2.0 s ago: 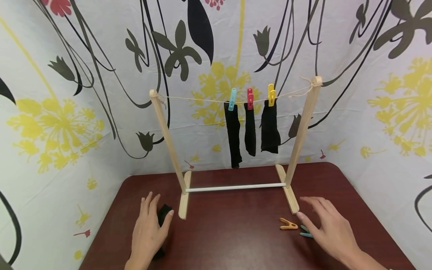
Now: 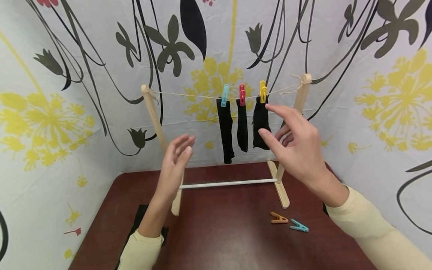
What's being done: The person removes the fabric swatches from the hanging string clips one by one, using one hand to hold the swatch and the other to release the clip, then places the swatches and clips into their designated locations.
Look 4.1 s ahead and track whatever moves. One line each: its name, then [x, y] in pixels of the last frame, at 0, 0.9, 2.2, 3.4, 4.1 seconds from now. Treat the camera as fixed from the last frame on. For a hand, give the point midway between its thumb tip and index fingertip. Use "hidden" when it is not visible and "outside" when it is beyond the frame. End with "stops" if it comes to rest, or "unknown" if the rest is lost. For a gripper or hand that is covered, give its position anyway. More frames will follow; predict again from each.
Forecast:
left hand: [193, 142] [208, 114] [231, 121] [229, 123] [226, 127]
right hand: [267, 119] [243, 83] [228, 94] stops

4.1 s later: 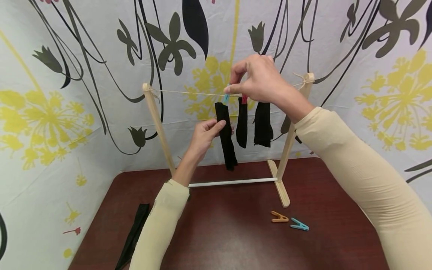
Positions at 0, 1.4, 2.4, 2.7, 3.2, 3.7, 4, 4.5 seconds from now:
light blue clothespin: [227, 97] [232, 93] [259, 144] [273, 155] [286, 171] [294, 184] [294, 195] [297, 206]
long black fabric swatch: [226, 136] [197, 159] [174, 172] [174, 175] [165, 190] [150, 203] [140, 209] [135, 214]
left hand: [228, 126] [201, 147] [177, 159] [176, 162] [169, 170] [157, 184] [149, 194] [144, 200]
right hand: [234, 91] [240, 93] [267, 150] [278, 161] [291, 176] [298, 188] [298, 199] [300, 209]

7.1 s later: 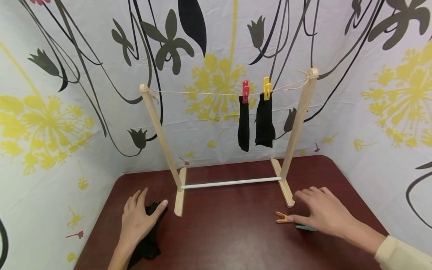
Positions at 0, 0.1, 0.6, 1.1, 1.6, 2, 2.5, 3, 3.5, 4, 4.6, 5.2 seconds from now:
left hand: [159, 195] [160, 194] [165, 185] [176, 173] [187, 155] [202, 141] [215, 131] [234, 125] [250, 134] [251, 141] [258, 143] [251, 150]
right hand: [295, 209] [294, 202] [304, 168] [303, 153] [300, 142] [294, 127] [268, 100] [252, 81] [246, 88] [247, 93] [247, 94] [250, 96]

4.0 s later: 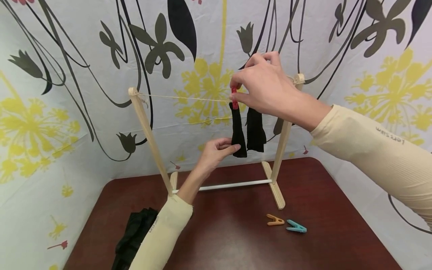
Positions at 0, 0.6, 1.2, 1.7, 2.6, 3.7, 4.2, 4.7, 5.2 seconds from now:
red clothespin: [235, 98] [235, 98] [237, 100] [237, 103] [239, 101] [244, 90] [258, 100] [273, 121] [277, 141]
narrow black fabric swatch: [238, 131] [239, 131] [239, 131] [238, 132] [225, 143] [200, 161] [178, 166] [165, 168] [154, 169]
left hand: [242, 144] [248, 146] [241, 152] [240, 153] [234, 157] [208, 163] [188, 166] [173, 168] [160, 172]
right hand: [237, 96] [237, 97] [240, 99] [240, 99] [242, 97] [250, 85] [265, 99] [280, 123] [284, 143]

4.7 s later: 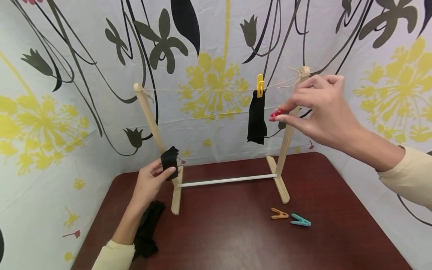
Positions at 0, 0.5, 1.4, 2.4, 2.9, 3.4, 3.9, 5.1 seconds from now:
red clothespin: [276, 116] [280, 135] [283, 178] [287, 198] [289, 203] [290, 204] [288, 206] [288, 211]
narrow black fabric swatch: [170, 162] [160, 163] [144, 179] [144, 206] [143, 212] [145, 216] stops
left hand: [178, 163] [165, 166] [151, 183] [148, 206] [148, 213] [147, 216] [144, 217] [137, 199]
right hand: [284, 117] [287, 137] [288, 180] [287, 202] [289, 204] [287, 204] [287, 208] [296, 181]

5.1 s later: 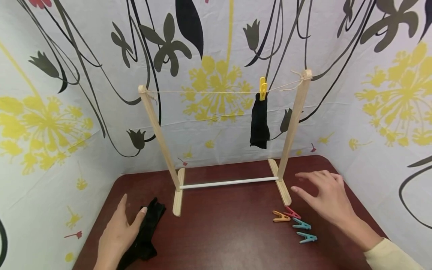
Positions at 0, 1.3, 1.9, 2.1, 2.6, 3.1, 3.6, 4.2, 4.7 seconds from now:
left hand: [139, 200] [171, 159] [205, 137] [219, 135] [246, 125] [260, 122] [272, 131] [273, 137] [272, 137]
right hand: [298, 183] [321, 138] [311, 110] [304, 110] [289, 101] [276, 82] [265, 78] [263, 84] [265, 81]

